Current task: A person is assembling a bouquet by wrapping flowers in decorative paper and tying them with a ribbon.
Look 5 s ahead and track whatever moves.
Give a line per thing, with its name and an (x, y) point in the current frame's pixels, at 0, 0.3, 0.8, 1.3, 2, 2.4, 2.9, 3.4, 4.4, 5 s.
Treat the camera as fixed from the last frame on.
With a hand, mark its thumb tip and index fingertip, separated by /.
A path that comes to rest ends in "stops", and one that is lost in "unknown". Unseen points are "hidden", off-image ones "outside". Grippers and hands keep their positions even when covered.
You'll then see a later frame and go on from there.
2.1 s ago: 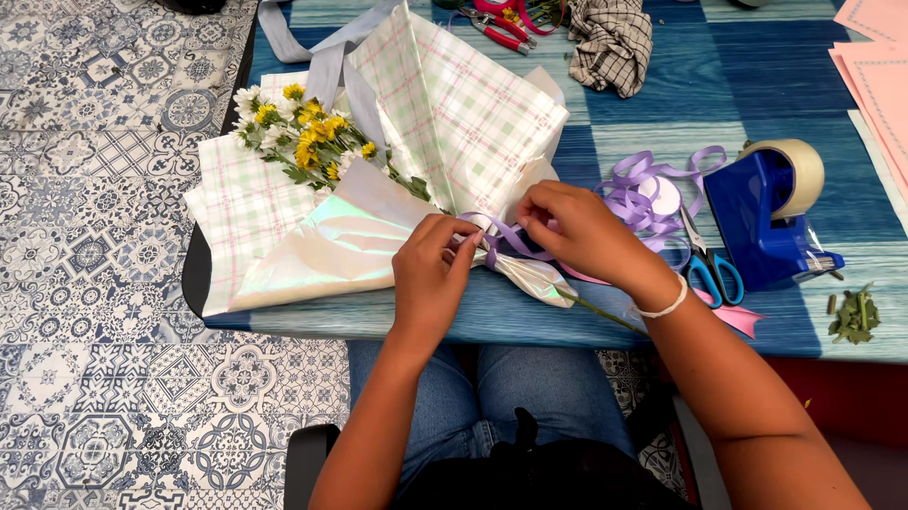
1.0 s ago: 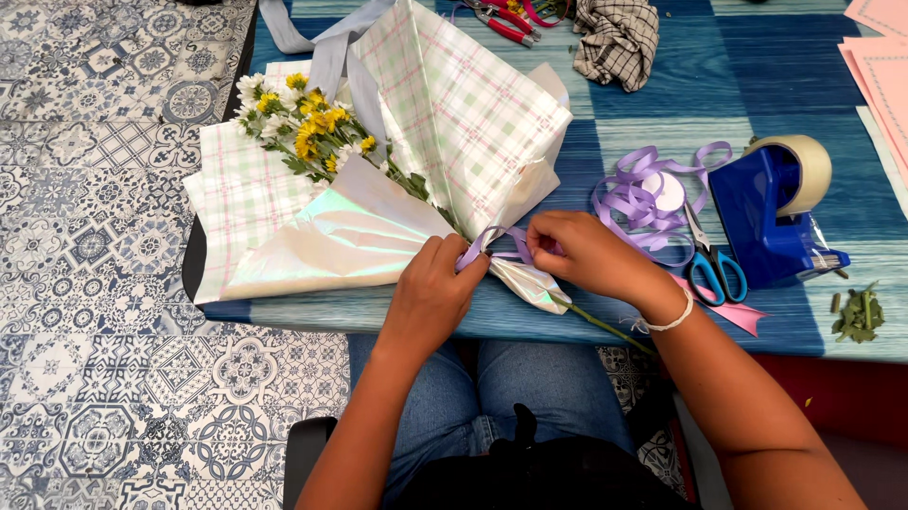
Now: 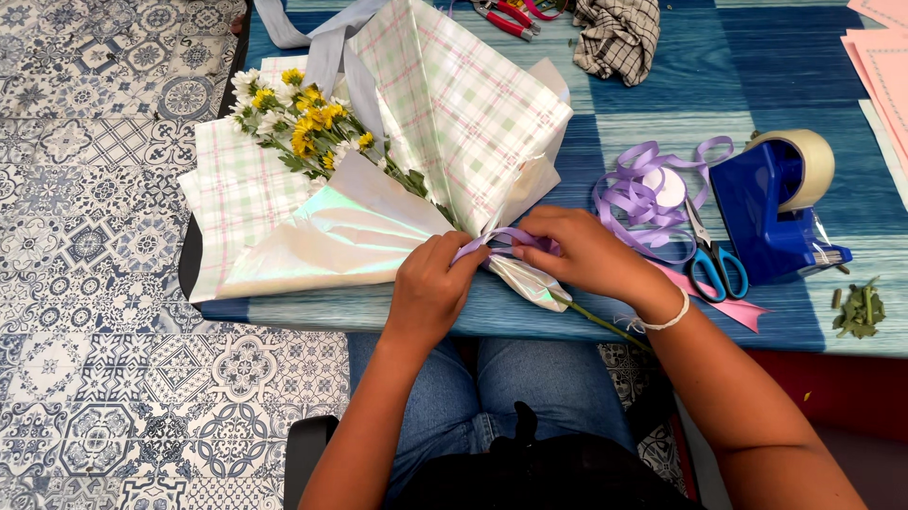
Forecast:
purple satin ribbon: (505, 235) (505, 226) (502, 224) (511, 240) (500, 258) (498, 271) (494, 274) stops
left hand: (476, 249)/(484, 251) (478, 247)/(490, 247) (486, 248)/(483, 226) (477, 254)/(494, 227) (474, 255)/(468, 228) (472, 254)/(460, 236) (468, 255)/(454, 230) (476, 292)/(483, 275) (471, 291)/(486, 270) (468, 294)/(484, 270)
right hand: (516, 251)/(529, 253) (512, 241)/(525, 246) (498, 238)/(503, 240) (518, 253)/(522, 253) (523, 264)/(526, 264) (525, 264)/(495, 253) (527, 264)/(495, 259) (526, 264)/(497, 264) (525, 270)/(500, 268) (527, 271)/(517, 279)

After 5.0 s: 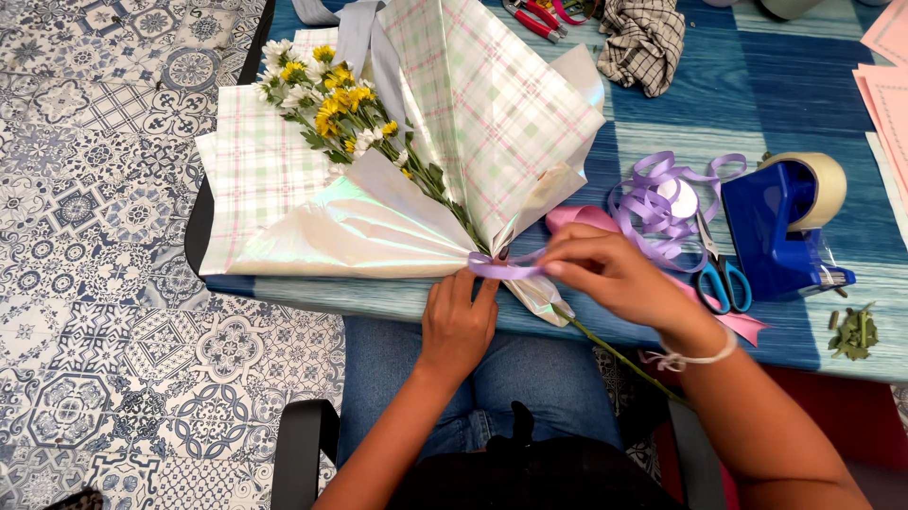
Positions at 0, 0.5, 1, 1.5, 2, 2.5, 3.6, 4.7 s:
purple satin ribbon: (511, 269) (497, 267) (493, 262) (489, 266) (494, 260) (506, 258) (517, 236) (542, 245)
left hand: (483, 284)/(501, 261) (496, 295)/(503, 263) (491, 298)/(502, 258) (488, 303)/(496, 271) (484, 301)/(497, 266) (478, 305)/(498, 261) (483, 307)/(498, 261) (486, 307)/(497, 256)
right hand: (548, 264)/(536, 271) (507, 267)/(505, 261) (509, 261)/(509, 261) (503, 262)/(503, 258) (500, 262)/(503, 256) (519, 257)/(514, 240) (555, 236)/(546, 209) (602, 259)/(594, 219)

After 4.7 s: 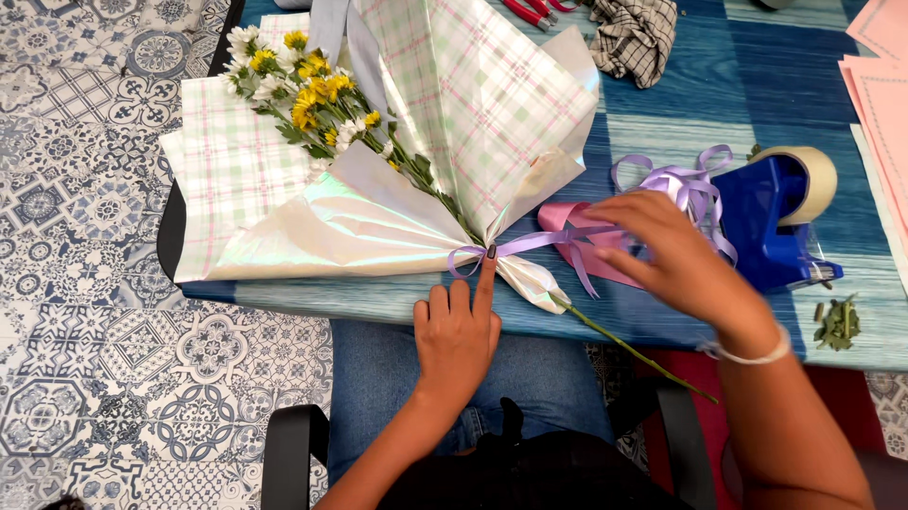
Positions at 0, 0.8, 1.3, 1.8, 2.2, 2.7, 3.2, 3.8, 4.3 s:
purple satin ribbon: (536, 241) (540, 241) (529, 236) (526, 238) (524, 236) (523, 236) (523, 236) (526, 234) (525, 260)
right hand: (599, 255)/(590, 214) (602, 249)/(594, 256) (512, 267)/(500, 255) (505, 260)/(503, 263) (503, 258)/(502, 264) (505, 262)/(506, 272) (508, 263)/(502, 265) (513, 269)/(509, 269) (628, 342)/(616, 354)

